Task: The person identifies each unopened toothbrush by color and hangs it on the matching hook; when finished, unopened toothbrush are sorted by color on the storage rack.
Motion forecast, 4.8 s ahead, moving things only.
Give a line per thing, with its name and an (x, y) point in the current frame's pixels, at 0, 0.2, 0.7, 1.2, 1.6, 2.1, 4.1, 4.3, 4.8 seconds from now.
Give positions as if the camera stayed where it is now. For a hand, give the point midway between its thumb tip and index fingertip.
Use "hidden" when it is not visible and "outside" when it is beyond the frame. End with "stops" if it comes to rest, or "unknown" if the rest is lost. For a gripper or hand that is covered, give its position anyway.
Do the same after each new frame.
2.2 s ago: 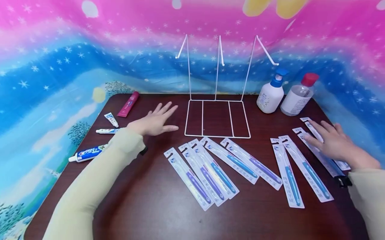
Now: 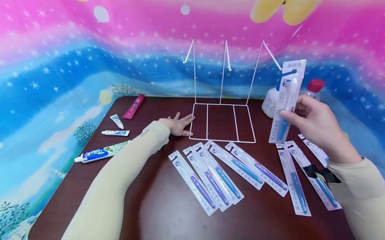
packaged blue toothbrush: (288, 102) (283, 98) (275, 93) (261, 73) (258, 69) stops
packaged blue toothbrush: (322, 157) (322, 157) hidden hidden hidden hidden (332, 160) (334, 148) (303, 114)
right hand: (281, 107) (276, 101) (268, 95) (256, 75) (251, 71) (255, 68) (321, 153) (324, 142) (294, 112)

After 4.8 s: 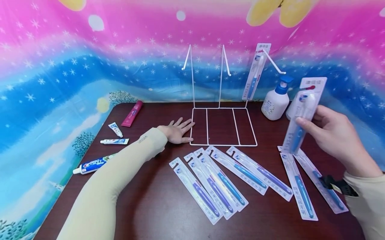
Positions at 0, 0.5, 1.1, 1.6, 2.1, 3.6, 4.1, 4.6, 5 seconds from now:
packaged blue toothbrush: (304, 115) (283, 100) (268, 90) (261, 78) stops
packaged blue toothbrush: (318, 178) (318, 178) (318, 178) (318, 178) (318, 178) (315, 176) (331, 178) (329, 140) (297, 115)
right hand: (295, 114) (275, 97) (261, 86) (255, 76) (254, 80) (302, 163) (317, 170) (319, 139) (288, 116)

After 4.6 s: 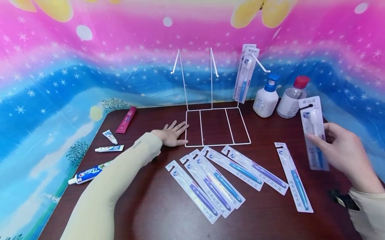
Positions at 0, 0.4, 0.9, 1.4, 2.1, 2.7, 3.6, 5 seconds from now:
packaged blue toothbrush: (315, 133) (282, 111) (269, 98) (261, 93) (251, 82) (250, 80) (246, 80) (246, 80)
packaged blue toothbrush: (294, 177) (294, 177) (294, 177) (294, 177) (294, 177) (294, 177) (294, 177) (303, 133)
right hand: (306, 133) (275, 112) (263, 99) (256, 93) (245, 81) (248, 84) (286, 165) (293, 131)

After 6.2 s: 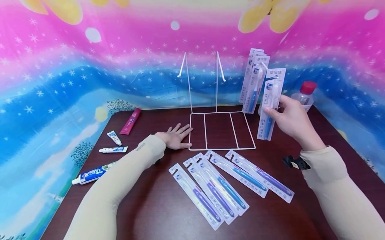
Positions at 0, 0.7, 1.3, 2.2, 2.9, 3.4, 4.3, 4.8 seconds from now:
packaged blue toothbrush: (271, 104) (260, 90) (259, 89) stops
packaged purple toothbrush: (260, 175) (260, 175) (260, 175) (260, 175) (260, 174) (261, 153) (228, 108) (223, 98)
right hand: (263, 100) (252, 89) (251, 88) (259, 128) (252, 168) (259, 156) (223, 115) (217, 102)

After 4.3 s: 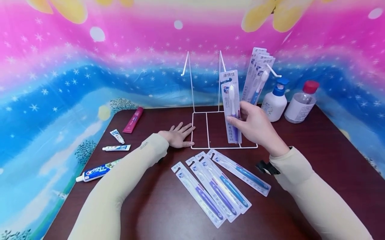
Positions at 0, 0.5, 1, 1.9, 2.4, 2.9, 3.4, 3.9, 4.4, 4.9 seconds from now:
packaged purple toothbrush: (231, 107) (225, 97) (221, 81) (220, 75) stops
packaged blue toothbrush: (239, 172) (239, 172) (239, 172) (239, 172) (239, 172) (241, 172) (252, 168) (273, 126) (279, 106) (271, 100)
right hand: (226, 113) (219, 101) (215, 84) (216, 80) (218, 112) (233, 167) (247, 167) (266, 133) (270, 112) (264, 104)

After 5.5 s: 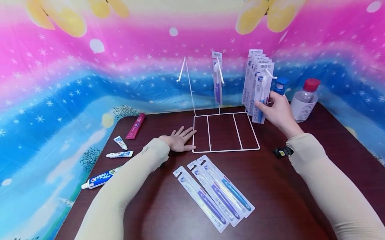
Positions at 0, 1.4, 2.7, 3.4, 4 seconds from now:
packaged blue toothbrush: (226, 185) (226, 185) (229, 184) (244, 166) (273, 109)
right hand: (255, 97) (263, 109) (219, 176) (234, 164) (259, 109)

